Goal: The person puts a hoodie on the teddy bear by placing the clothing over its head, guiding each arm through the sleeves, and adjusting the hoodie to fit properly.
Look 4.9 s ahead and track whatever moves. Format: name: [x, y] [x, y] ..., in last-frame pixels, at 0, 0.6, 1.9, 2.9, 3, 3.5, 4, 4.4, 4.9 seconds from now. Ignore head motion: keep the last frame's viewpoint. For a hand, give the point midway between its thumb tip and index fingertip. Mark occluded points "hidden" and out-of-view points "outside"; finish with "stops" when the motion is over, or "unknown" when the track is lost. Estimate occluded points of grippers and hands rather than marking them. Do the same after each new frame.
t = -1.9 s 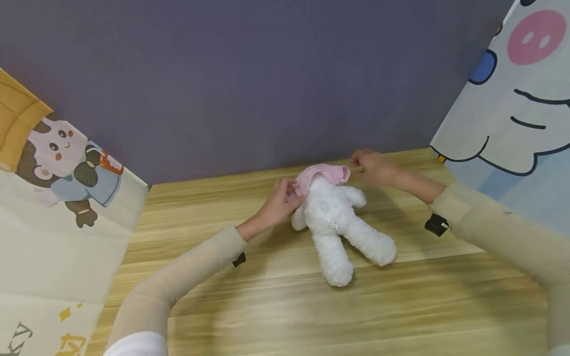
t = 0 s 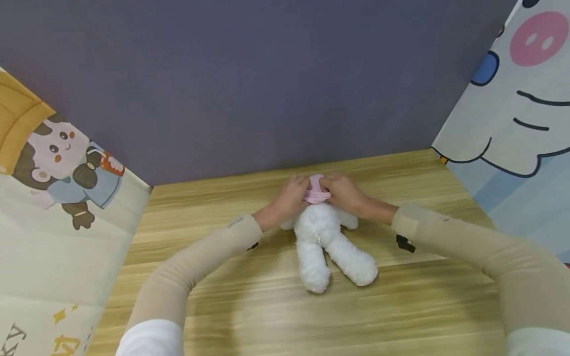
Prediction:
white teddy bear: [318, 221] [319, 225] [324, 227] stops
left hand: [311, 194] [311, 189] [317, 193] [313, 192] [313, 193] [317, 208] [316, 205] [319, 207] [317, 202]
right hand: [329, 194] [324, 183] [328, 194] [327, 190] [327, 192] [329, 200] [325, 194] [324, 204] [326, 192]

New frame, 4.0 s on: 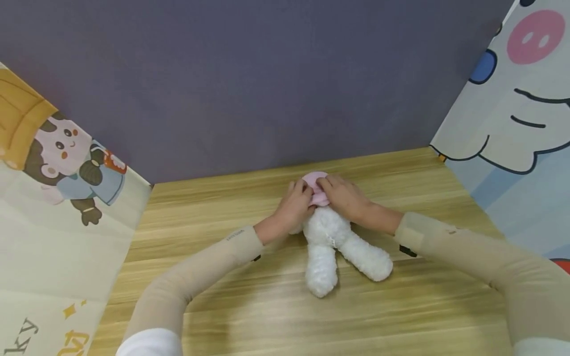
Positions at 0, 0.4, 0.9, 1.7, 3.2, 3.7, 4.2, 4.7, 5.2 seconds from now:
small pink hoodie: [316, 188] [317, 191] [319, 191] [316, 192] [311, 195] [315, 198] [316, 200] [314, 189] [319, 196]
left hand: [317, 202] [319, 204] [317, 199] [313, 192] [308, 196] [310, 195] [308, 198] [304, 194] [310, 215]
right hand: [326, 191] [324, 201] [327, 189] [322, 189] [322, 191] [325, 193] [322, 195] [332, 189] [336, 210]

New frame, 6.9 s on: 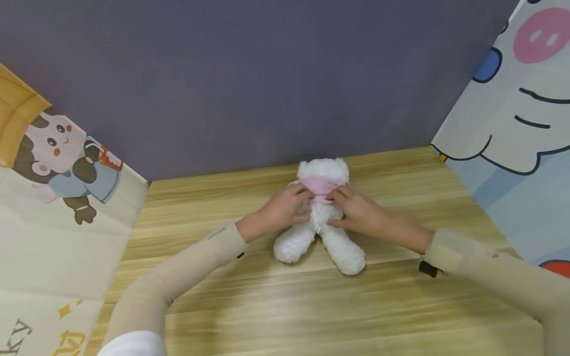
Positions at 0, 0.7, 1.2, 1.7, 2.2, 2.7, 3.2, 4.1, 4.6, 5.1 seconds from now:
small pink hoodie: [321, 189] [318, 197] [319, 196] [318, 189] [317, 199] [318, 195] [317, 201] [316, 200] [318, 203] [320, 198]
left hand: [315, 205] [313, 217] [316, 219] unknown
right hand: [331, 209] [330, 217] [333, 224] [347, 184] [350, 206] [326, 213] [321, 229] [322, 227] [326, 230] [335, 212]

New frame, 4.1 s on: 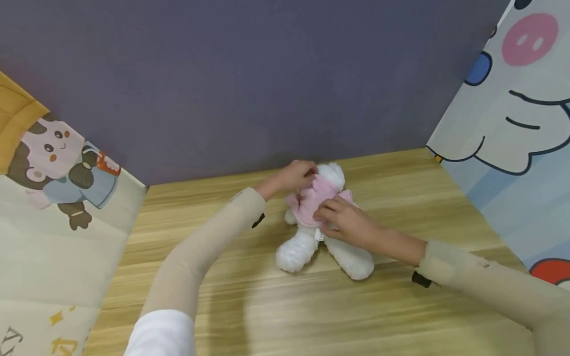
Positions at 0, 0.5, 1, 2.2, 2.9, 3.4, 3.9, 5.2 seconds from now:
small pink hoodie: [314, 202] [316, 204] [318, 199] [323, 206] [324, 206] [325, 212] stops
left hand: [321, 176] [321, 178] [308, 206] [309, 221] [312, 218] [310, 227] [312, 217] [305, 229]
right hand: [321, 227] [324, 231] [333, 213] [339, 228] [337, 228] [340, 241] [341, 227] [351, 229]

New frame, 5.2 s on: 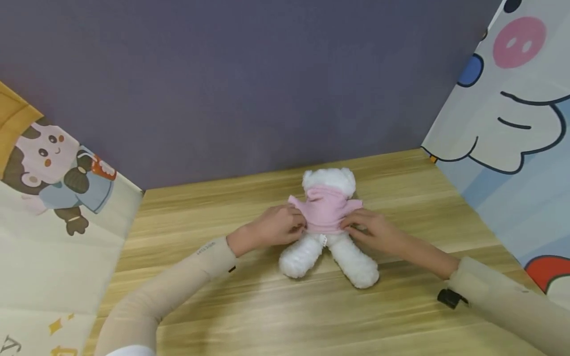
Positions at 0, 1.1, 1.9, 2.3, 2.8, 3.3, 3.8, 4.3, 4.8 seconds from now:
white teddy bear: [325, 220] [322, 222] [320, 218] [311, 216] [301, 214] [299, 216] [297, 216] [298, 223] [294, 226]
small pink hoodie: [325, 210] [327, 208] [293, 203] [306, 195] [298, 194] [296, 196] [293, 197] [295, 211] [292, 211]
left hand: [304, 230] [337, 219] [304, 209] [279, 205] [290, 203] [284, 206] [285, 210] [289, 220] [276, 228]
right hand: [349, 230] [355, 197] [330, 195] [326, 200] [310, 200] [310, 202] [306, 203] [309, 215] [317, 225]

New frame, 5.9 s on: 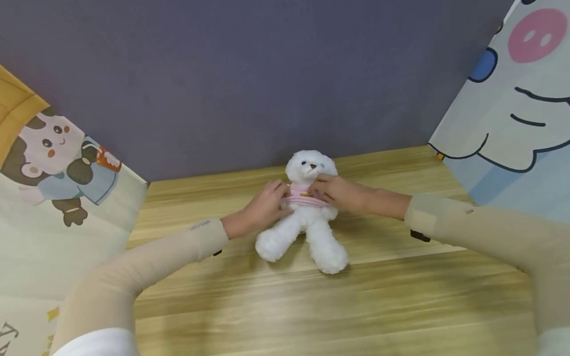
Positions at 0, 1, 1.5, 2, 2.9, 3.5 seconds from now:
white teddy bear: hidden [307, 210] [313, 213] [309, 211] [309, 222] [309, 223]
small pink hoodie: hidden [300, 196] [303, 196] [295, 197] [288, 202] [288, 203]

